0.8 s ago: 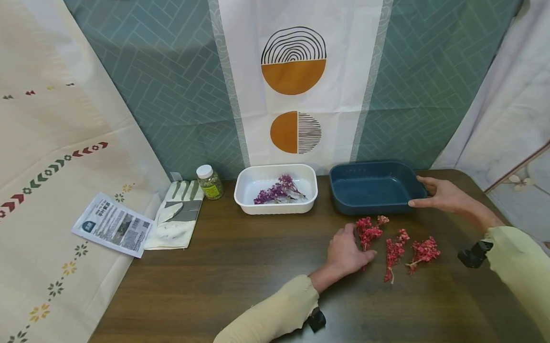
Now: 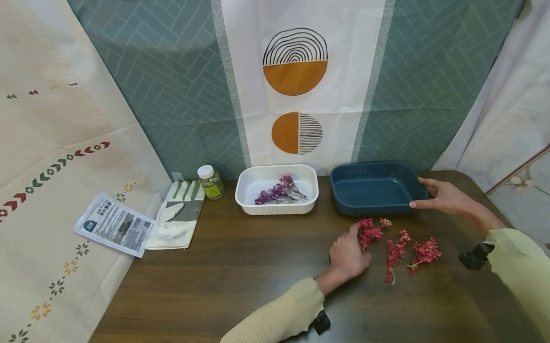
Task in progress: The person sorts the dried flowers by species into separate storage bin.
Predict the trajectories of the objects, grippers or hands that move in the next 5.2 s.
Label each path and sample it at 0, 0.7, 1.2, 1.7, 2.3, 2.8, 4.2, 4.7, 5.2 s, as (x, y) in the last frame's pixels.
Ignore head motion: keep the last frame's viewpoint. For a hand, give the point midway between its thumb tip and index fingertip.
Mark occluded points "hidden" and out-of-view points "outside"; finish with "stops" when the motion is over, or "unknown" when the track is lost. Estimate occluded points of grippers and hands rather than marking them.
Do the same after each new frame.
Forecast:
red dried flower sprig: (369, 234) (371, 236) (373, 232) (367, 202) (371, 180) (373, 176) (370, 187) stops
left hand: (364, 240) (362, 241) (364, 235) (358, 206) (361, 183) (363, 179) (363, 187) (369, 201) (384, 247)

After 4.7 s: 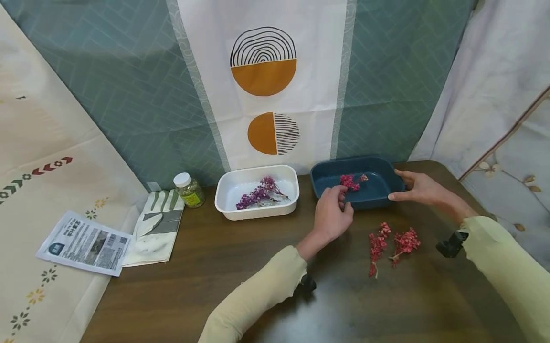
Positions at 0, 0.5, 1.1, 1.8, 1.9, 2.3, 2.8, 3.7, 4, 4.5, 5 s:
red dried flower sprig: (377, 246) (377, 246) (377, 246) (379, 244) (379, 244) (381, 245) (379, 243) (372, 233) (369, 221) (361, 198) (356, 181)
left hand: (348, 197) (365, 242) (378, 252) (377, 251) (376, 252) (375, 252) (373, 251) (365, 242) (362, 231) (353, 206) (352, 187)

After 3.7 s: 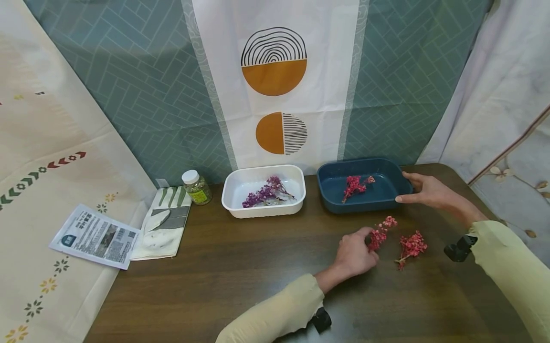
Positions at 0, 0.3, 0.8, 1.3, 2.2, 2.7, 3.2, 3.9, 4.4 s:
red dried flower sprig: (379, 235) (376, 223) (368, 200) (364, 182) (364, 180) (368, 198) stops
left hand: (372, 243) (369, 232) (360, 207) (359, 188) (357, 184) (359, 184) (374, 207) (401, 244) (410, 249)

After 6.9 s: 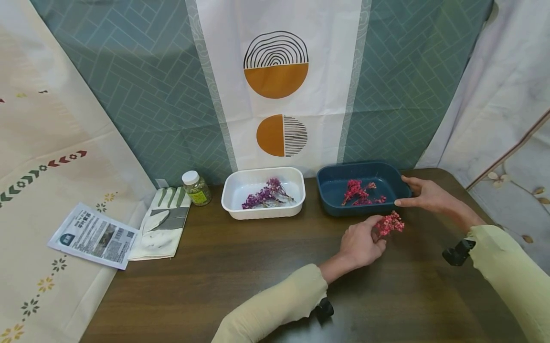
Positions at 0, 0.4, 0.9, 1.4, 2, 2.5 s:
red dried flower sprig: (388, 225) (373, 202) (356, 181) (348, 177) (347, 179) (349, 187)
left hand: (383, 230) (367, 207) (349, 183) (341, 179) (339, 182) (342, 180)

